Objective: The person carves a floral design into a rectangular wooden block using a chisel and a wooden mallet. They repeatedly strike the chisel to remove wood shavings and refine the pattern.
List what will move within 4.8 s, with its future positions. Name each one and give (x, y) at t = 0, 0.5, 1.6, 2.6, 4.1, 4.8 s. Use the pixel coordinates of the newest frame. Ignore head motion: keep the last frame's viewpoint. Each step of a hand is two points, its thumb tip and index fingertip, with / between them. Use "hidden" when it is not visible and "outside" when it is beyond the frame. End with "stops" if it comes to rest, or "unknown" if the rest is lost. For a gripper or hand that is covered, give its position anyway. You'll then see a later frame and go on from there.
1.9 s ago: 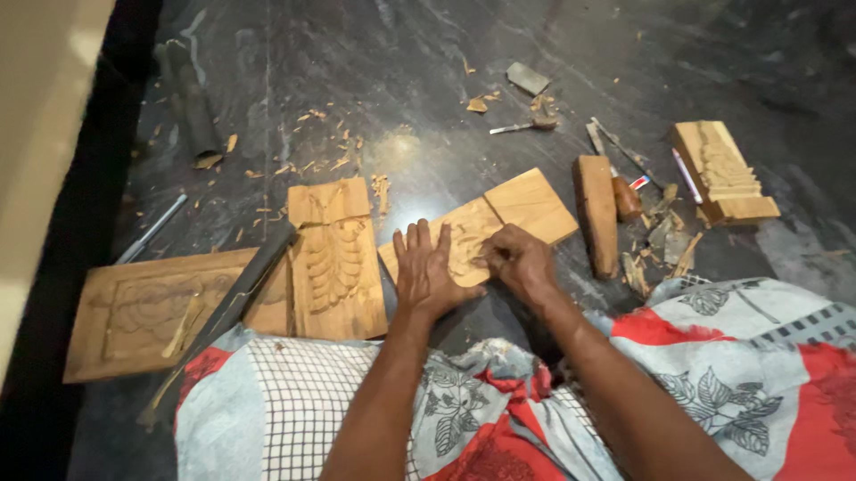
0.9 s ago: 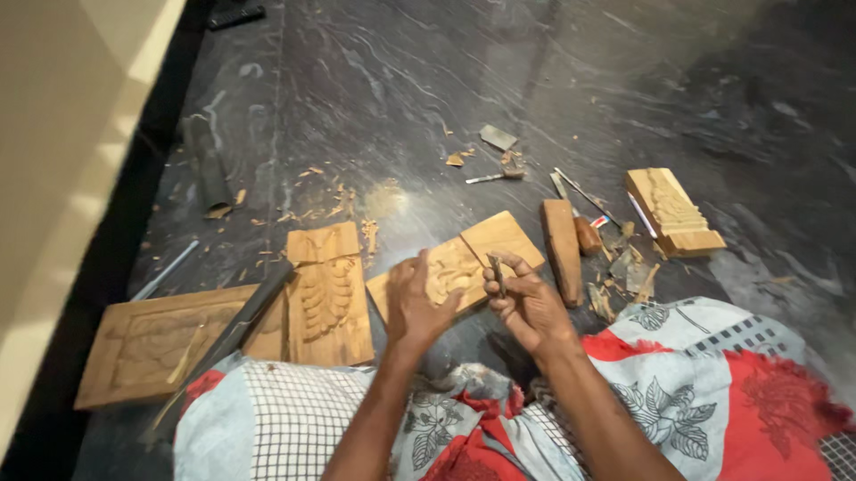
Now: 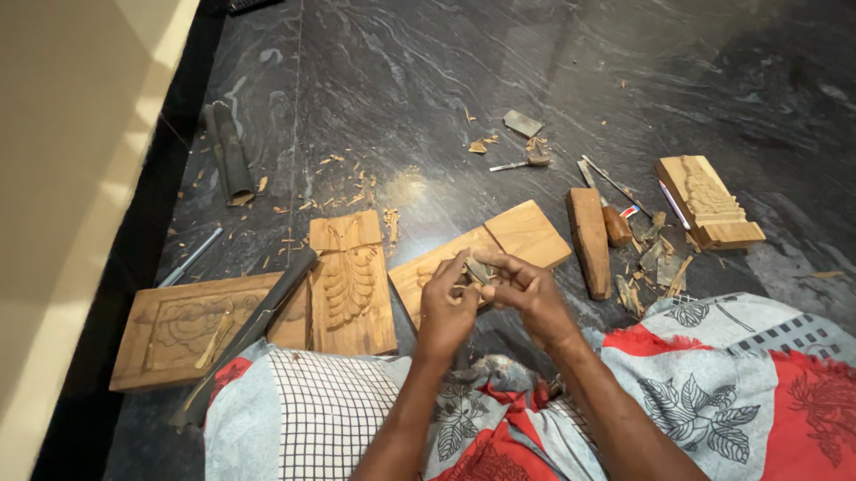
small folded piece of sandpaper: (477, 270) (477, 269) (489, 285) (486, 285) (491, 296) (520, 279)
left hand: (474, 287)/(469, 248) (469, 285)/(468, 252) (478, 293)/(486, 275) (472, 286)/(475, 284) (487, 302)/(492, 300) (482, 297)/(491, 286)
right hand: (486, 290)/(480, 257) (484, 288)/(480, 262) (503, 261)/(496, 253) (484, 294)/(489, 276) (495, 299)/(492, 294) (509, 280)/(512, 274)

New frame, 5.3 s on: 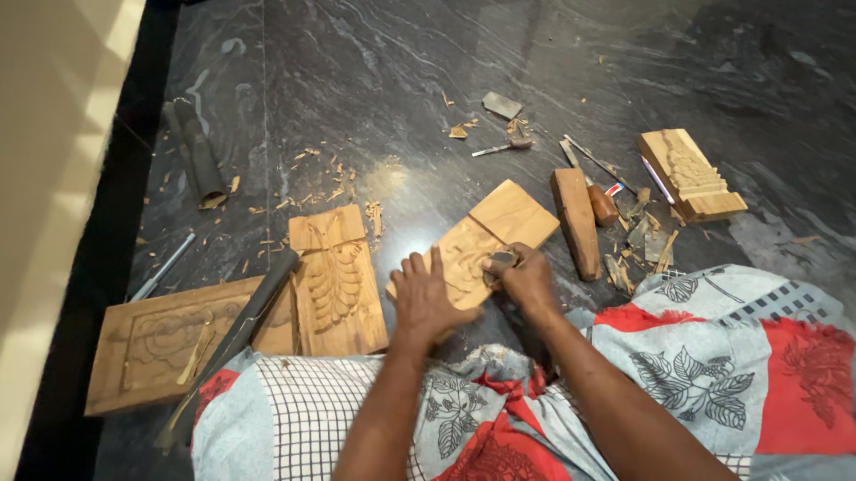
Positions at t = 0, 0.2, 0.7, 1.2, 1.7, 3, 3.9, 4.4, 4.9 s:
small folded piece of sandpaper: (502, 259) (500, 259) (495, 255) (493, 256) (494, 257) (494, 265) (508, 253) (477, 270) (470, 269)
left hand: (479, 319)/(429, 248) (483, 308)/(434, 255) (484, 307)/(435, 250) (486, 310)/(435, 251) (486, 310)/(437, 252) (487, 312)/(434, 250) (468, 314)/(426, 249) (473, 306)/(426, 241) (469, 303)/(426, 242)
right hand: (488, 263)/(495, 261) (486, 262)/(496, 259) (489, 258)/(499, 258) (490, 260)/(497, 258) (494, 258)/(500, 257) (483, 263)/(491, 261) (497, 259)/(499, 256) (469, 273)/(473, 261) (465, 272)/(470, 263)

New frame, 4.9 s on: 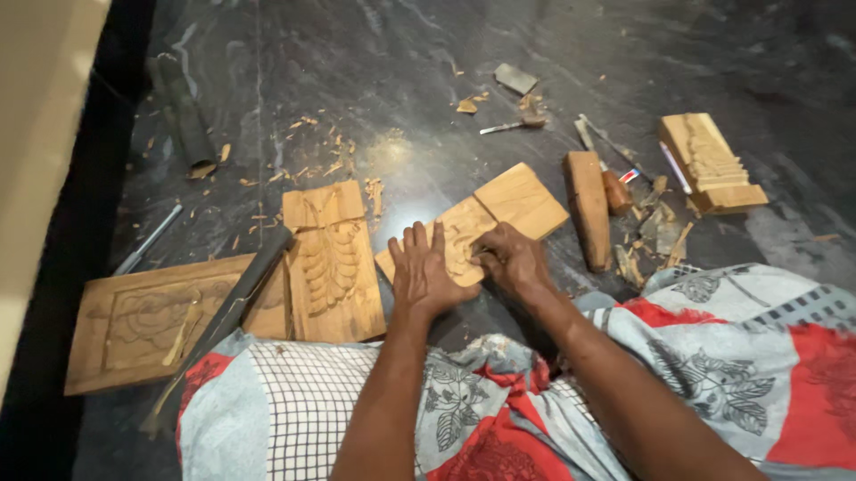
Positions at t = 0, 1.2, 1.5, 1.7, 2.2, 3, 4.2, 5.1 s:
light wooden block with floral carving: (473, 231) (470, 239) (467, 238) (467, 237) (464, 236) (460, 235) stops
small folded piece of sandpaper: (479, 255) (515, 240) (511, 244) (511, 230) (508, 234) (507, 231) (501, 240) (494, 241)
left hand: (476, 290)/(433, 224) (524, 322)/(456, 244) (520, 316)/(455, 243) (523, 318)/(456, 243) (522, 313)/(453, 242) (520, 317)/(451, 243) (521, 318)/(447, 244) (519, 317)/(445, 248)
right hand: (473, 258)/(478, 249) (505, 242)/(514, 247) (507, 244)/(506, 247) (505, 238)/(511, 239) (501, 241)/(506, 242) (498, 237)/(506, 241) (492, 246)/(494, 249) (482, 242)/(488, 243)

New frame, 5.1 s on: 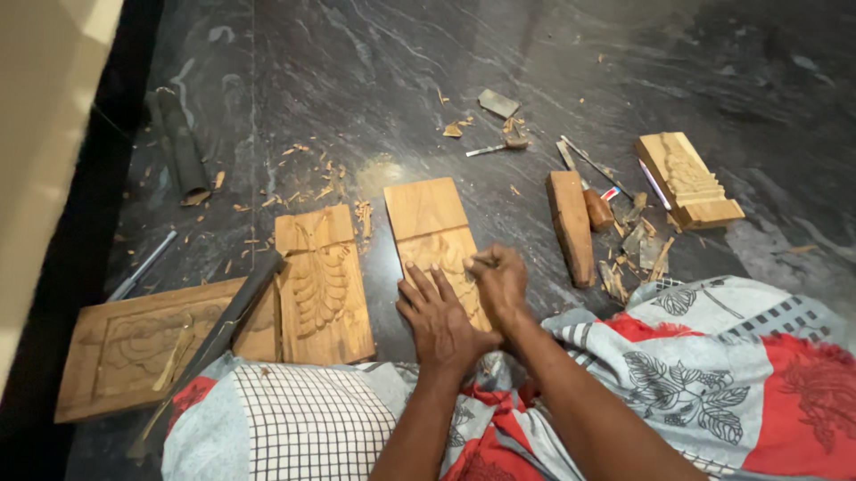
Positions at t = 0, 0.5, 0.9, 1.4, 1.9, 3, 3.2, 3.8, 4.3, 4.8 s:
small folded piece of sandpaper: (481, 261) (477, 254) (482, 259) (490, 239) (484, 251) (475, 259) (481, 265) (486, 256) (478, 256) (465, 248)
left hand: (505, 337)/(431, 269) (508, 335)/(430, 266) (510, 339)/(431, 267) (517, 333)/(432, 271) (509, 316)/(428, 266) (498, 328)/(429, 272) (487, 312)/(430, 263) (502, 322)/(429, 270) (502, 323)/(429, 267) (507, 311)/(432, 269)
right hand: (469, 262)/(476, 263) (468, 258)/(477, 261) (466, 258)/(474, 262) (484, 228)/(486, 229) (475, 258)/(479, 254) (469, 250)/(472, 250) (460, 250)/(466, 255) (479, 236)/(481, 237) (464, 257)/(470, 257) (462, 244)/(465, 243)

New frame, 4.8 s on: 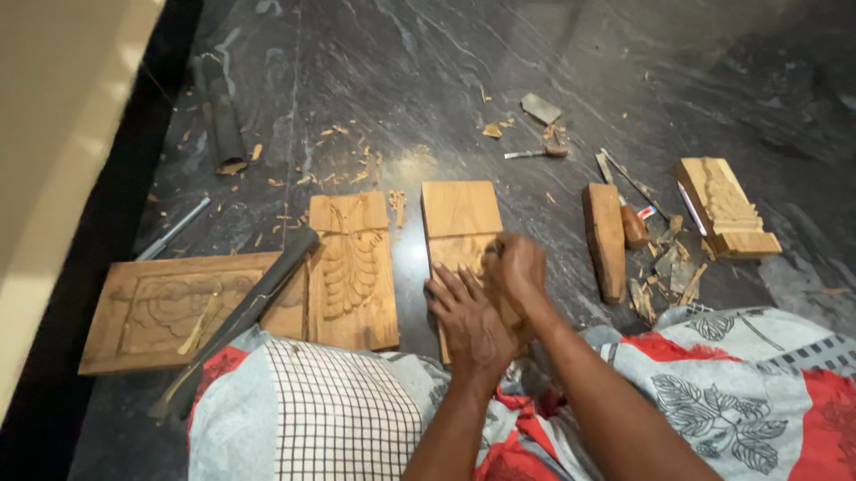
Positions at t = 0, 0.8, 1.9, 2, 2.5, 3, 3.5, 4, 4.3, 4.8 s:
light wooden block with floral carving: (469, 265) (486, 266) (478, 273) (477, 275) (487, 271) stops
small folded piece of sandpaper: (494, 249) (542, 246) (496, 276) (493, 275) (482, 278) stops
left hand: (533, 316)/(462, 265) (521, 342)/(468, 263) (459, 239)/(454, 210) (467, 229)/(468, 189) (462, 226)/(451, 205) stops
right hand: (491, 244)/(494, 244) (526, 249)/(528, 247) (484, 279)/(491, 278) (477, 275)/(481, 274) (478, 279)/(486, 279) (470, 277)/(477, 279) (476, 280)/(482, 277) (472, 273)/(479, 275) (471, 281)/(478, 277) (472, 282)/(478, 285)

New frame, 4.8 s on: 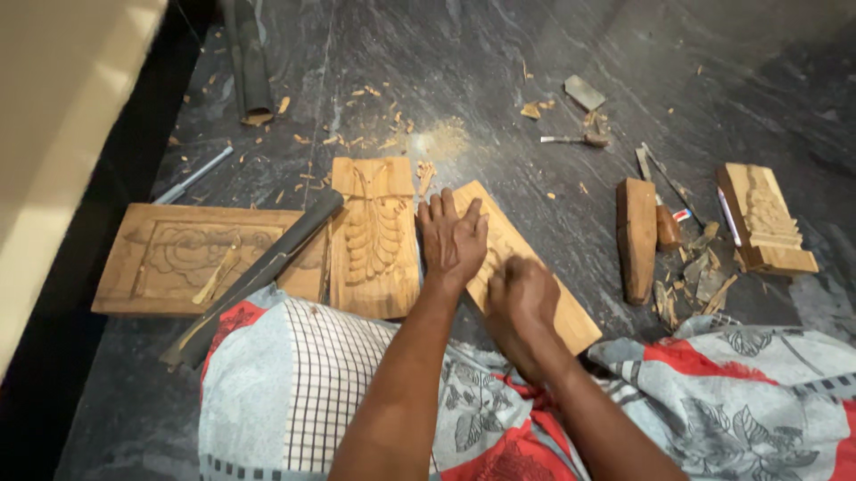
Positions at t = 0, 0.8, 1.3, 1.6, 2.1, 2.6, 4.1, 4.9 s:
small folded piece of sandpaper: (500, 273) (501, 281) (500, 281) (500, 281) hidden hidden (539, 252) (528, 271)
left hand: (486, 215)/(478, 195) (485, 217)/(478, 197) (485, 217)/(477, 196) (484, 217)/(476, 197) (486, 217)/(477, 196) (485, 218)/(474, 197) (485, 235)/(472, 197) (485, 235)/(472, 198)
right hand: (494, 274)/(499, 277) (497, 274)/(502, 276) (495, 271)/(502, 278) (497, 275)/(501, 275) (496, 273)/(499, 275) (495, 261)/(504, 261) (542, 249)/(533, 260) (525, 263)/(520, 259)

